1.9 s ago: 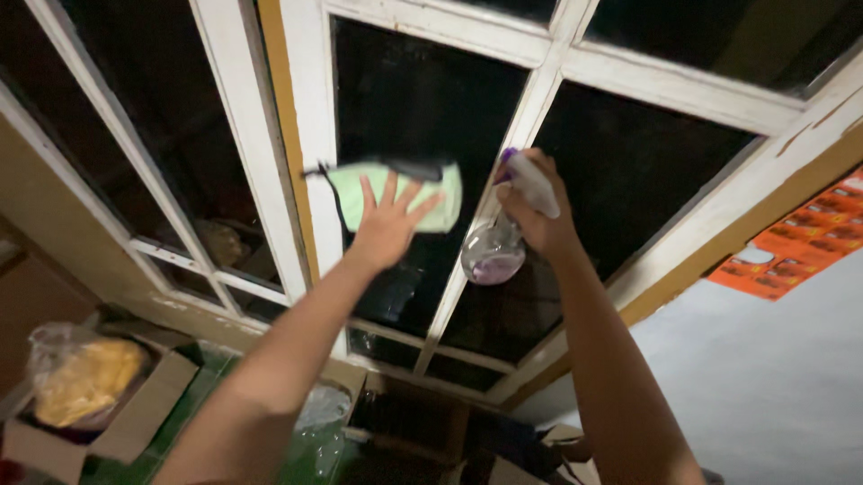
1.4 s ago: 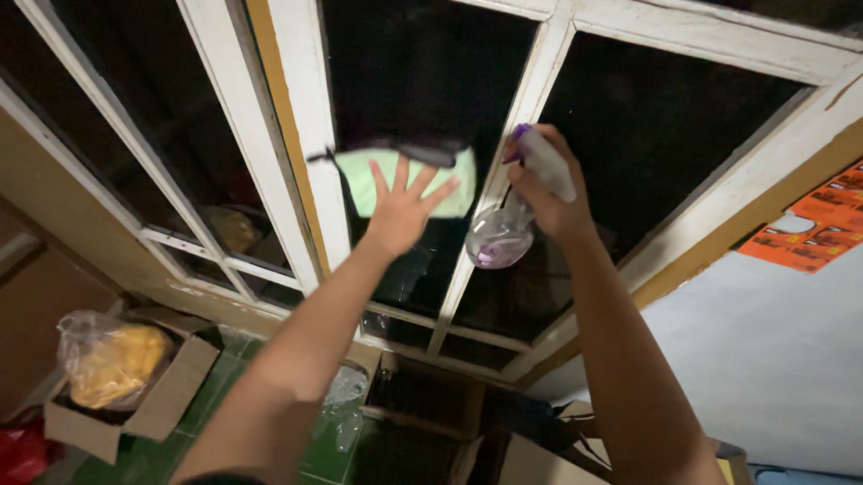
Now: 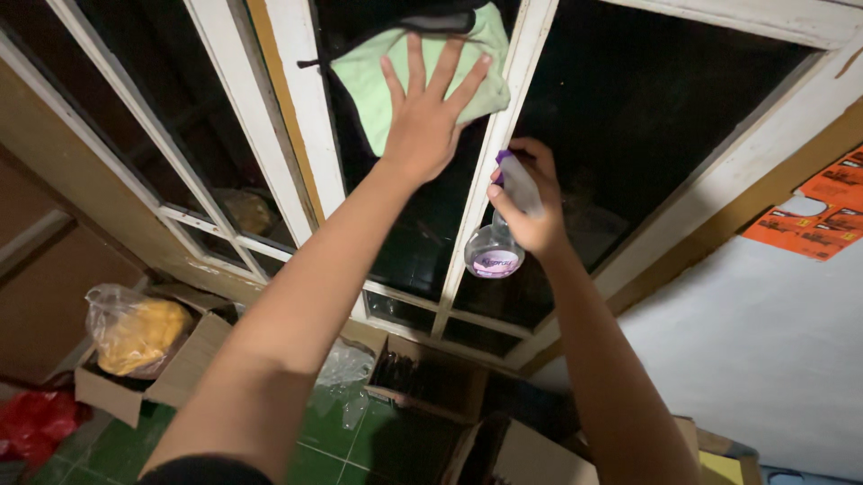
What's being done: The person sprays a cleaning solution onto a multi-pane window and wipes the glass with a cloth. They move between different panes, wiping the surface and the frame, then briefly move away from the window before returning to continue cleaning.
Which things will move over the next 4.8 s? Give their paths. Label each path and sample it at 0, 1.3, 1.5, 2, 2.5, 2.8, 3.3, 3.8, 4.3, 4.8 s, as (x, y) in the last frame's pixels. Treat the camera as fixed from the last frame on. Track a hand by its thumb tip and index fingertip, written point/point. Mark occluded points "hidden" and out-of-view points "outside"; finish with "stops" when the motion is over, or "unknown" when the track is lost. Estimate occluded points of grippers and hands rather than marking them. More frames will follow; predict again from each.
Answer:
light green cloth with black trim: (421, 75) (402, 211) (400, 171) (400, 165) (391, 139) (393, 127) (391, 229) (406, 169) (398, 202) (396, 178)
left hand: (455, 124)/(488, 63) (421, 243)/(444, 202) (420, 209)/(442, 162) (427, 201)/(444, 155) (424, 179)/(435, 127) (433, 164)/(439, 113) (421, 254)/(422, 217) (436, 202)/(455, 156) (425, 235)/(434, 191) (425, 214)/(440, 168)
right hand: (490, 188)/(497, 178) (479, 192)/(487, 179) (481, 192)/(489, 178) (476, 193)/(483, 178) (475, 193)/(481, 181) (478, 195)/(481, 176) (482, 198)/(491, 169) (484, 195)/(488, 160) (483, 195)/(485, 173) (488, 200)/(489, 164)

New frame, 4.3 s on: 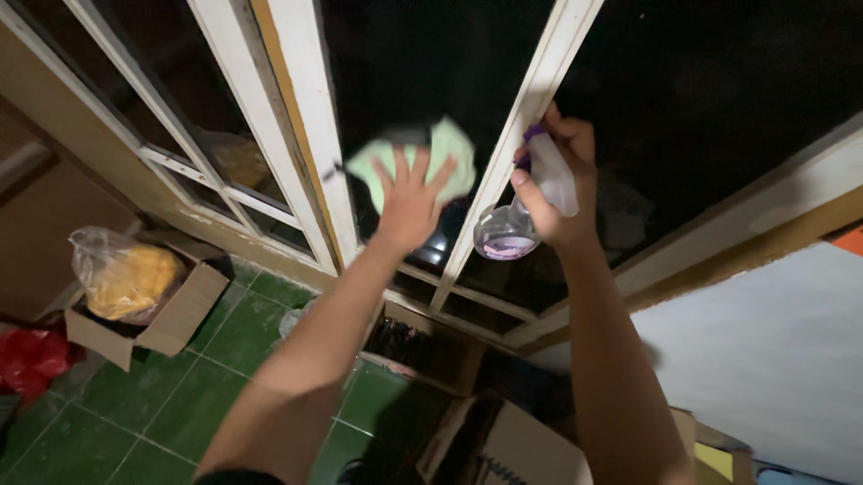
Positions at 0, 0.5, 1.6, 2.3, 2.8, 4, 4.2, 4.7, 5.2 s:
light green cloth with black trim: (415, 163) (417, 137) (418, 212) (428, 113) (419, 152) (466, 5) (452, 89) (408, 131) (460, 81)
clear spray bottle with purple nozzle: (518, 205) (516, 209) (531, 213) (527, 214) (529, 209) (532, 212) (531, 212) (538, 212) (544, 216)
left hand: (441, 202)/(457, 156) (444, 180)/(467, 131) (442, 241)/(458, 205) (454, 158)/(478, 103) (452, 190)/(464, 144) (514, 56)/outside (474, 138)/(516, 84) (441, 168)/(461, 123) (477, 123)/(535, 82)
right hand: (514, 171)/(521, 145) (518, 176)/(525, 135) (534, 184)/(547, 137) (528, 184)/(540, 147) (531, 181)/(547, 138) (532, 179)/(549, 134) (533, 183)/(555, 135) (541, 182)/(569, 133) (545, 185)/(572, 141)

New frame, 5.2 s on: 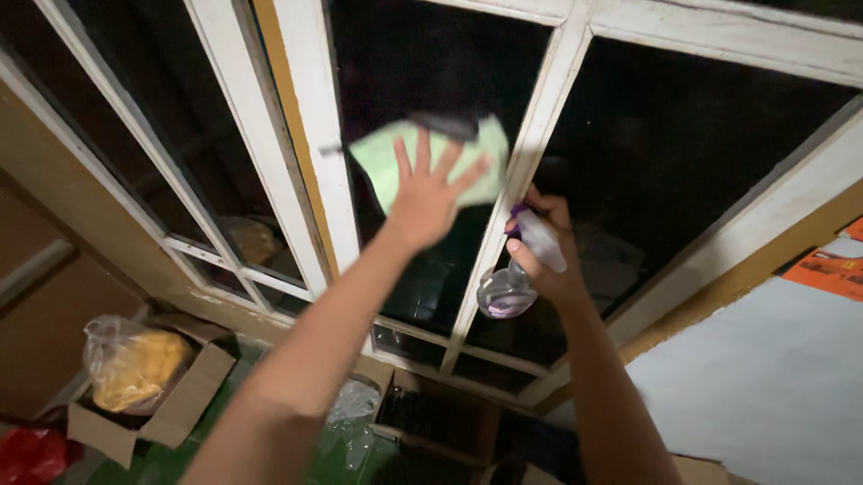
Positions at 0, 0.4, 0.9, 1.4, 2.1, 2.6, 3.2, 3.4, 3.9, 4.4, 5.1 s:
light green cloth with black trim: (429, 162) (395, 251) (414, 191) (392, 289) (412, 301) (441, 209) (486, 184) (494, 192) (514, 199) (515, 198) (539, 149)
clear spray bottle with purple nozzle: (515, 271) (522, 271) (521, 272) (503, 271) (486, 355) (533, 340) (638, 325) (641, 324) (656, 298) (652, 299) (647, 284)
left hand: (448, 194)/(492, 158) (423, 280)/(436, 243) (443, 226)/(461, 182) (419, 316)/(430, 282) (436, 324)/(449, 291) (471, 247)/(445, 200) (518, 228)/(517, 172) (527, 236)/(525, 181) (546, 243)/(555, 189) (547, 240)/(576, 196) (583, 180)/(620, 129)
right hand: (512, 244)/(529, 204) (522, 245)/(539, 201) (522, 246)/(540, 202) (500, 254)/(511, 207) (475, 342)/(494, 295) (519, 316)/(523, 295) (651, 261)/(642, 237) (658, 262)/(651, 238) (663, 246)/(656, 232) (652, 235)/(659, 232) (638, 241)/(643, 226)

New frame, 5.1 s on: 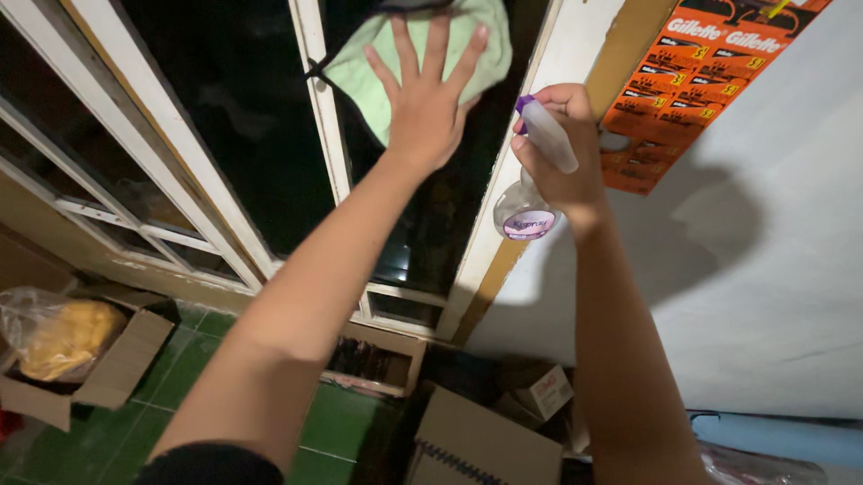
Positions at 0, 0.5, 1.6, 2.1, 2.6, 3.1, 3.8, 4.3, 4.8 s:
light green cloth with black trim: (419, 65) (409, 187) (415, 60) (410, 202) (435, 85) (421, 164) (413, 216) (409, 56) (412, 235)
clear spray bottle with purple nozzle: (531, 182) (528, 184) (533, 181) (535, 188) (536, 191) (535, 189) (536, 190) (534, 189) (507, 244)
left hand: (473, 94)/(486, 30) (431, 216)/(459, 179) (461, 109)/(482, 49) (437, 231)/(459, 195) (470, 128)/(502, 76) (446, 200)/(477, 163) (425, 245)/(458, 218) (457, 97)/(478, 38) (437, 262)/(459, 230)
right hand: (517, 140)/(520, 126) (518, 147)/(517, 135) (522, 139)/(522, 131) (520, 146)/(522, 138) (523, 154)/(525, 144) (523, 151)/(526, 145) (527, 157)/(529, 149) (524, 155)/(524, 146) (498, 223)/(510, 196)

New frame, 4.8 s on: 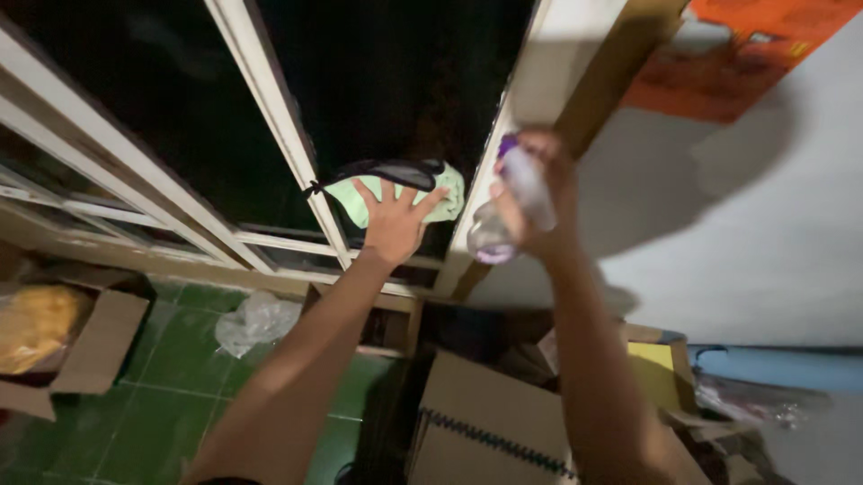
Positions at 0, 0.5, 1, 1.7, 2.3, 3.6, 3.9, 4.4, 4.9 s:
light green cloth with black trim: (395, 191) (402, 85) (397, 236) (408, 184) (416, 106) (455, 66) (415, 182) outside (370, 151)
clear spray bottle with purple nozzle: (503, 213) (497, 259) (491, 261) (499, 263) (502, 261) (548, 177) (544, 176) (542, 169) (495, 160)
left hand: (423, 221)/(448, 186) (442, 115)/(474, 55) (422, 262)/(446, 232) (431, 211)/(465, 179) (444, 145)/(485, 96) (477, 117)/(533, 67) (436, 213)/(467, 180) (471, 47)/outside (380, 123)/(382, 106)
right hand: (493, 189)/(509, 156) (487, 233)/(490, 221) (483, 238)/(488, 223) (493, 237)/(500, 222) (497, 237)/(498, 223) (569, 122)/(581, 94) (562, 128)/(570, 110) (559, 117)/(580, 89) (493, 107)/(523, 70)

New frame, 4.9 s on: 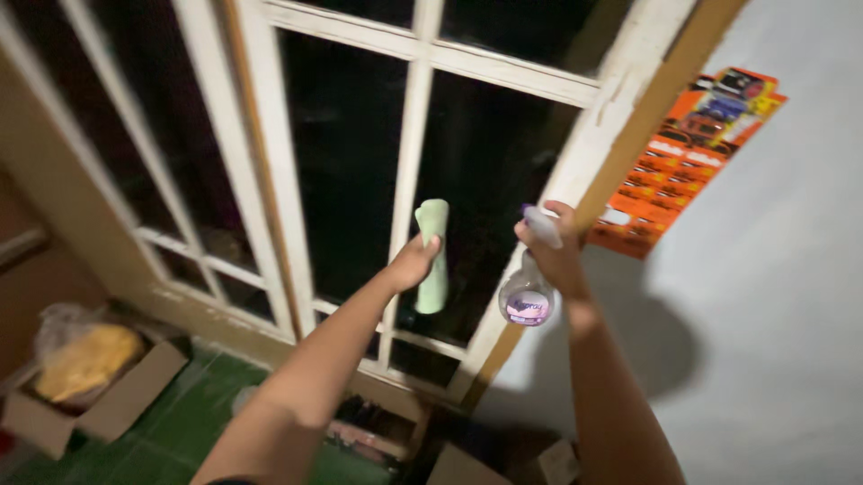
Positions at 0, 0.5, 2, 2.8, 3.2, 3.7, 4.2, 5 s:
light green cloth with black trim: (431, 256) (265, 257) hidden hidden hidden outside outside (192, 56)
clear spray bottle with purple nozzle: (529, 276) (393, 273) hidden hidden hidden hidden hidden hidden
left hand: (442, 236)/(443, 227) (241, 222)/(260, 219) unknown
right hand: (524, 228)/(545, 206) (361, 244)/(359, 230) unknown

